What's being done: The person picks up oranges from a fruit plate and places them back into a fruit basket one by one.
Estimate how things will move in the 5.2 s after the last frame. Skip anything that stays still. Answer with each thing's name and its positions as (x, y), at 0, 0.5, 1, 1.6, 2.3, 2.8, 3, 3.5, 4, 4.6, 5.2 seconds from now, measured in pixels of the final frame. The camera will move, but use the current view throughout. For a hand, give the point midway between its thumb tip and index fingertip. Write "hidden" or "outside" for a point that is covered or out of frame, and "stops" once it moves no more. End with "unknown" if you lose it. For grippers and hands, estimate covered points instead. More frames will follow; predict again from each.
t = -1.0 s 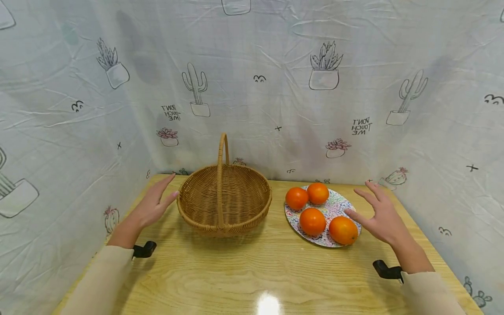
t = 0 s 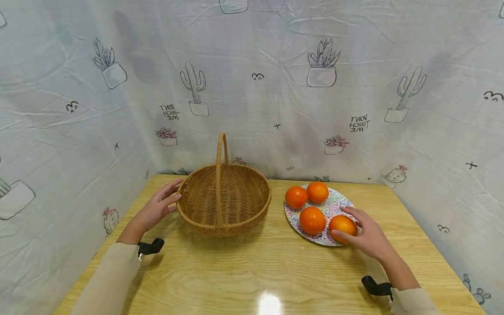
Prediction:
yellowish orange: (343, 228) (343, 228) (343, 227) (341, 224) (334, 215) (322, 204) (318, 200) (297, 191) (282, 184) (263, 163) (238, 152)
right hand: (337, 221) (336, 224) (337, 225) (336, 222) (330, 213) (318, 202) (313, 198) (292, 191) (273, 182) (252, 169) (229, 166)

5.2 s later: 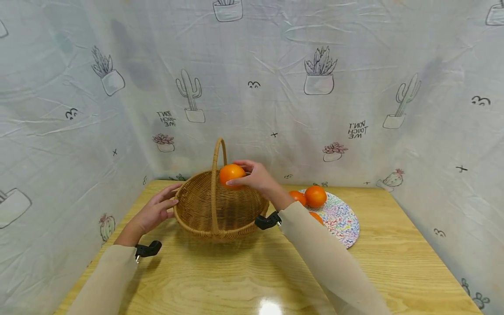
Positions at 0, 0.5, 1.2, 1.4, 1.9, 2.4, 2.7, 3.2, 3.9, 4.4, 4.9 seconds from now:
yellowish orange: (232, 176) (212, 185) (191, 201) (191, 202) (194, 201) (192, 236) stops
right hand: (226, 174) (214, 177) (209, 185) (209, 185) (210, 186) (209, 186) (209, 187) (218, 183) (262, 183) (291, 199) (306, 221)

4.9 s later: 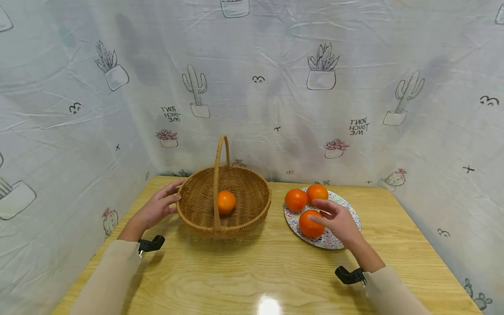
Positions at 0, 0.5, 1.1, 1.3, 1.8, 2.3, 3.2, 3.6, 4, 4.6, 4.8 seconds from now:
deep-colored orange: (312, 224) (312, 223) (312, 223) (313, 223) (313, 223) (313, 224) (306, 219) (298, 210) (286, 200) (267, 186) (263, 183)
right hand: (310, 210) (310, 218) (310, 219) (311, 219) (310, 218) (310, 221) (305, 216) (297, 207) (285, 196) (266, 181) (260, 179)

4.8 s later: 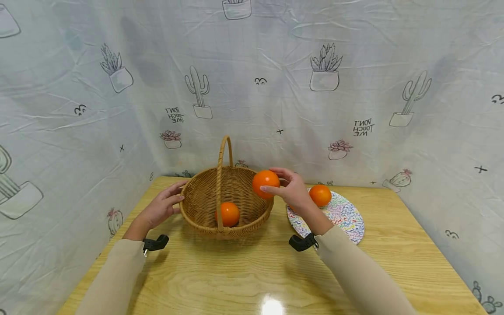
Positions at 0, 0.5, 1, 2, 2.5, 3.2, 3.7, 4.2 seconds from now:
deep-colored orange: (266, 184) (250, 174) (238, 171) (230, 176) (229, 180) (219, 212) stops
right hand: (263, 179) (247, 170) (234, 167) (228, 173) (224, 178) (225, 176) (233, 176) (253, 173)

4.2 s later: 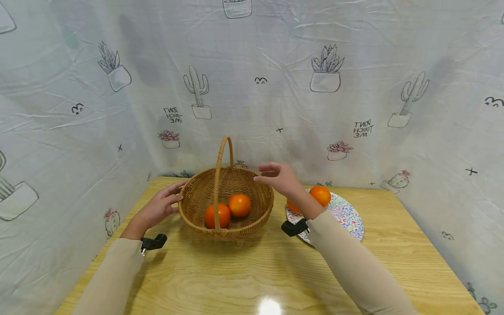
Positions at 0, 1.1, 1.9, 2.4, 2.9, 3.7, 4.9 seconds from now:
right hand: (253, 175) (309, 184) (316, 190) (316, 191) (318, 192) (318, 192) (315, 189)

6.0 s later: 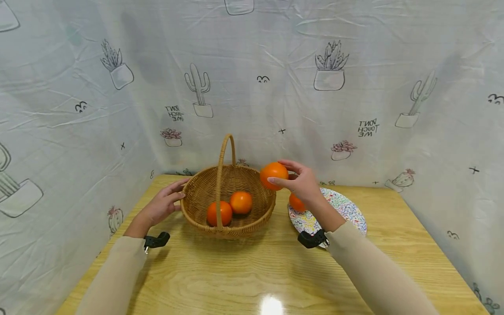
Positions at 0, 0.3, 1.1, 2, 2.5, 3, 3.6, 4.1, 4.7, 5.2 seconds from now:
orange: (274, 176) (260, 173) (234, 173) (228, 181) (214, 198) stops
right hand: (272, 170) (257, 166) (228, 167) (223, 174) (226, 175) (227, 176) (229, 171) (256, 164) (285, 187) (293, 199)

